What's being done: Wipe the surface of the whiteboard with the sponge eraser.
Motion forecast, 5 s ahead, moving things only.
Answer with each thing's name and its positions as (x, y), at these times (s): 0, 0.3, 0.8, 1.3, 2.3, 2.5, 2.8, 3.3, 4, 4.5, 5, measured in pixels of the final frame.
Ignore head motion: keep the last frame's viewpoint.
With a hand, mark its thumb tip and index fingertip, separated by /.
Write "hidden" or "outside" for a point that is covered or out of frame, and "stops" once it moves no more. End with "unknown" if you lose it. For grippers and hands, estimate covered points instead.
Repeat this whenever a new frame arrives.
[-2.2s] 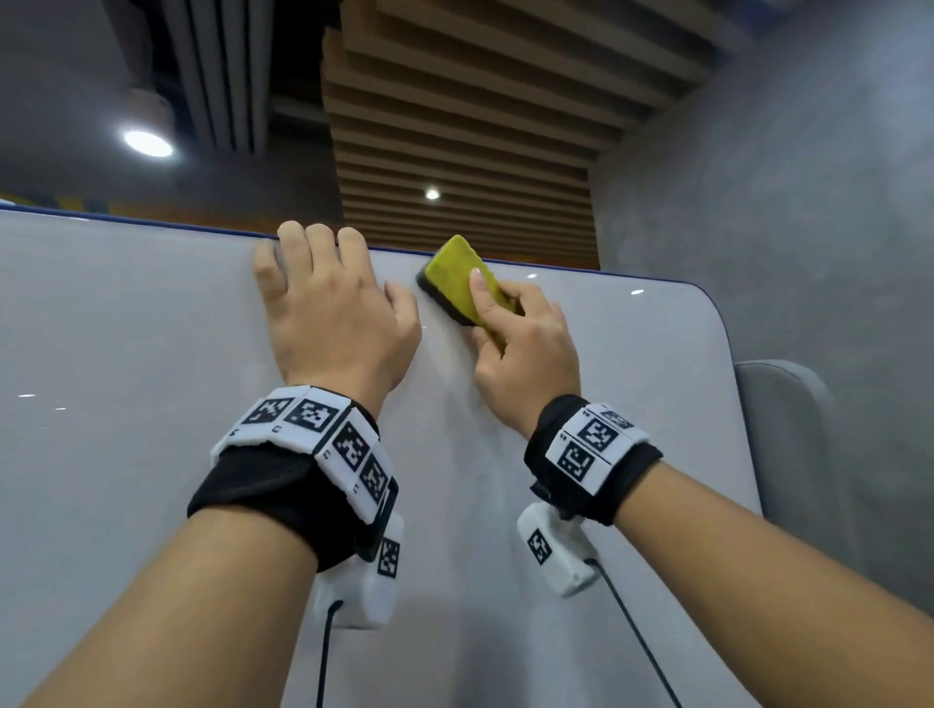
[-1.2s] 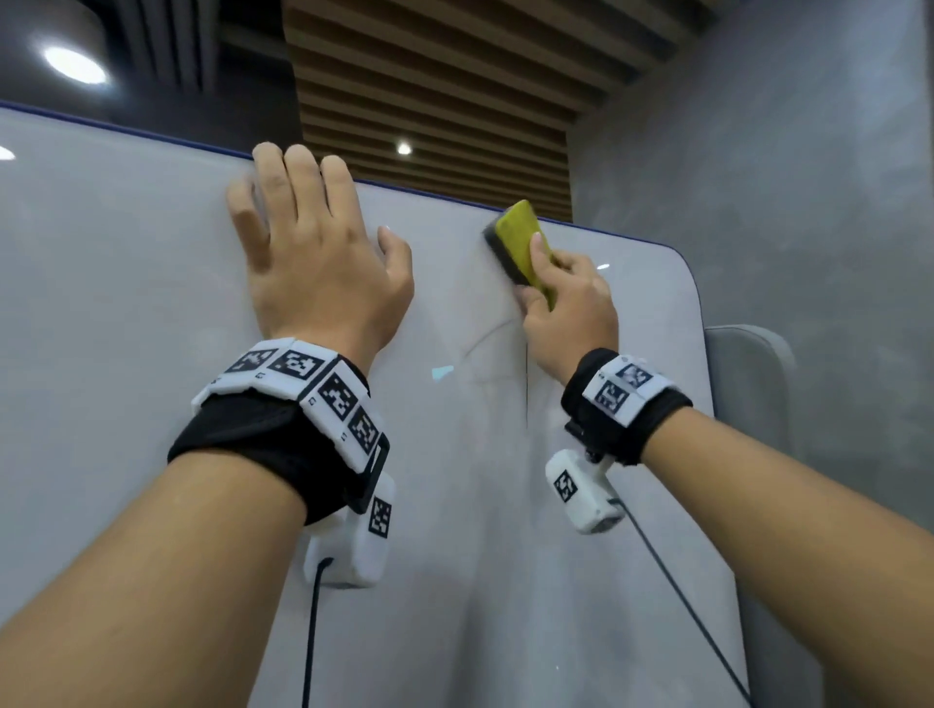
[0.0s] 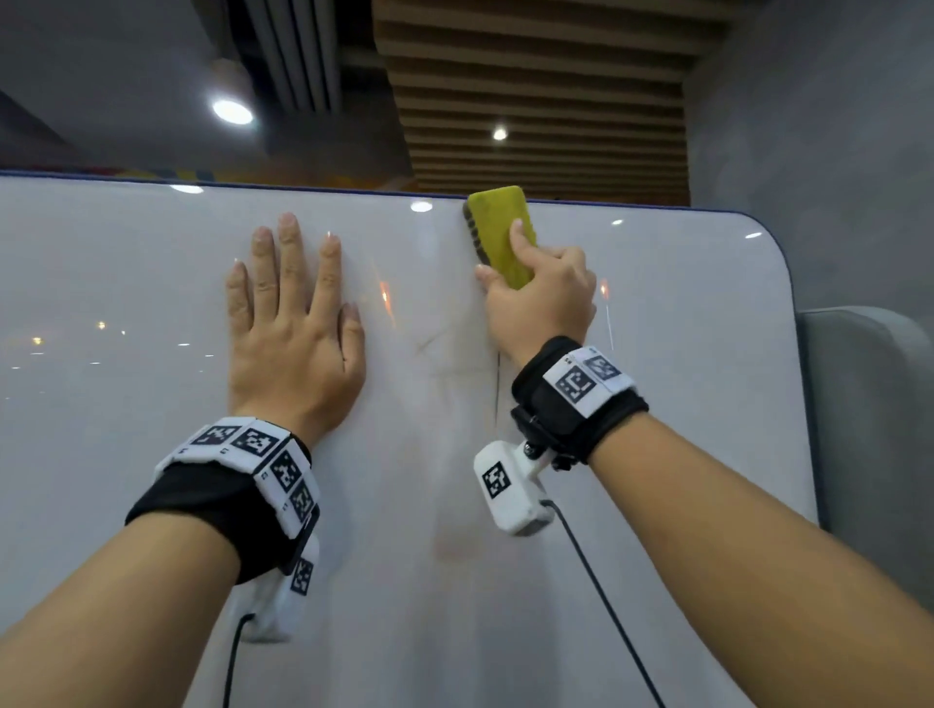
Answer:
yellow sponge eraser: (502, 238) (451, 248) (578, 252) (575, 247) (557, 336) (538, 362) (521, 363) (515, 377) (510, 298) (508, 345) (482, 421)
left hand: (343, 304)/(317, 235) (346, 310)/(321, 241) (346, 317)/(322, 248) (344, 319)/(322, 247) (355, 325)/(324, 253) (352, 323)/(321, 250) (353, 328)/(324, 256) (353, 330)/(324, 257) (355, 336)/(323, 260) stops
right hand: (481, 263)/(513, 216) (435, 272)/(468, 228) (553, 269)/(587, 238) (557, 275)/(584, 232) (584, 389)/(564, 316) (569, 416)/(546, 346) (547, 417)/(523, 352) (548, 432)/(512, 367) (535, 347)/(511, 286) (536, 393)/(509, 334) (513, 472)/(483, 407)

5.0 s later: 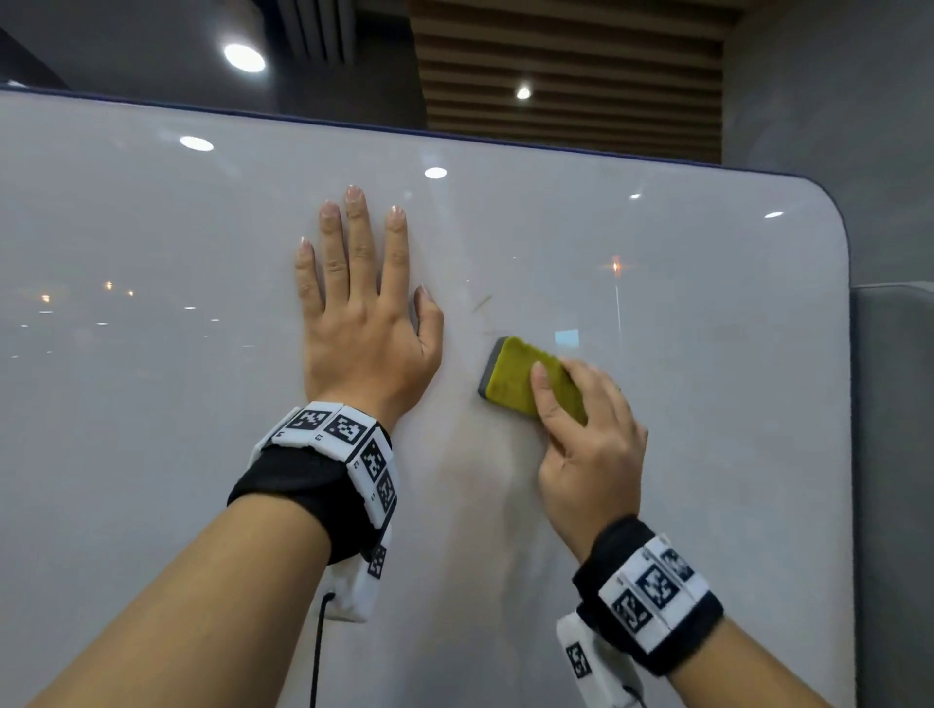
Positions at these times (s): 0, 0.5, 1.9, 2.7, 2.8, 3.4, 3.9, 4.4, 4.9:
yellow sponge eraser: (537, 384) (536, 346) (506, 268) (491, 279) (497, 352) (473, 238) (61, 289) outside outside
left hand: (415, 290)/(384, 209) (415, 291)/(385, 210) (410, 310)/(389, 217) (410, 320)/(388, 222) (411, 321)/(389, 224) (276, 338)/(274, 249) outside outside outside
right hand: (567, 437)/(539, 370) (569, 404)/(540, 334) (532, 326)/(504, 254) (516, 338)/(491, 265) (523, 406)/(493, 334) (421, 278)/(470, 237) (66, 352)/(61, 257) outside outside

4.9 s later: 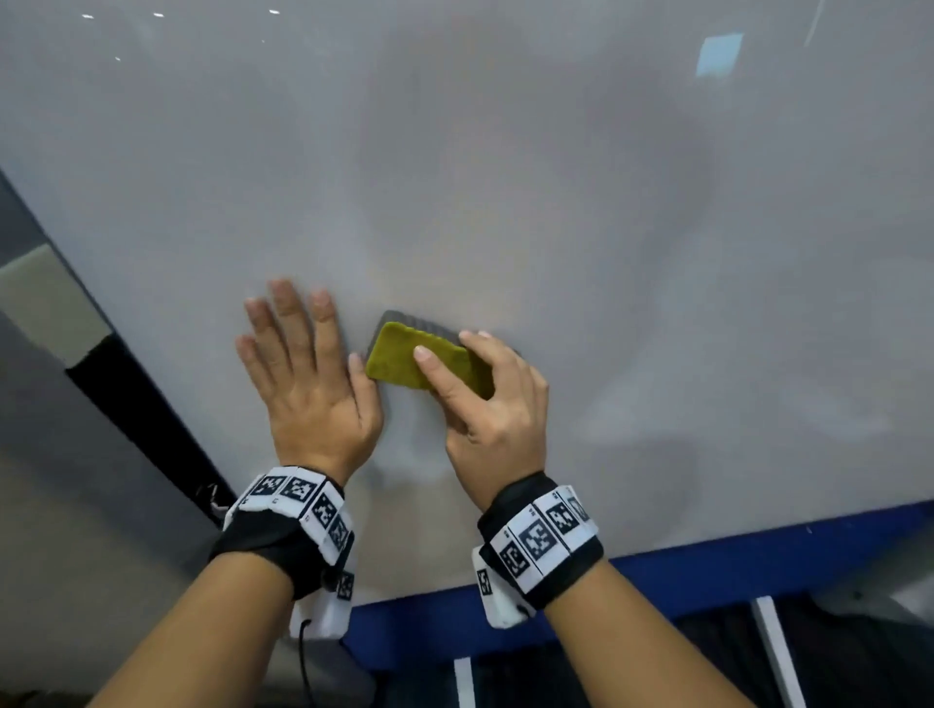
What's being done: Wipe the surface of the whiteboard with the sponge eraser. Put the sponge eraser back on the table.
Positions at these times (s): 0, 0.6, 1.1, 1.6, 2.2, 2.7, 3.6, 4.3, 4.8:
yellow sponge eraser: (430, 361) (806, 356) (893, 374) outside (698, 502) (425, 622) outside outside outside
left hand: (351, 351)/(302, 286) (642, 367)/(608, 301) (852, 384)/(910, 341) (902, 419)/outside (680, 540)/(678, 487) (426, 677)/(399, 636) outside outside outside
right hand: (463, 390)/(429, 346) (762, 378)/(828, 345) (847, 392)/(916, 365) (921, 458)/outside (713, 529)/(700, 506) (468, 635)/(434, 585) outside outside outside

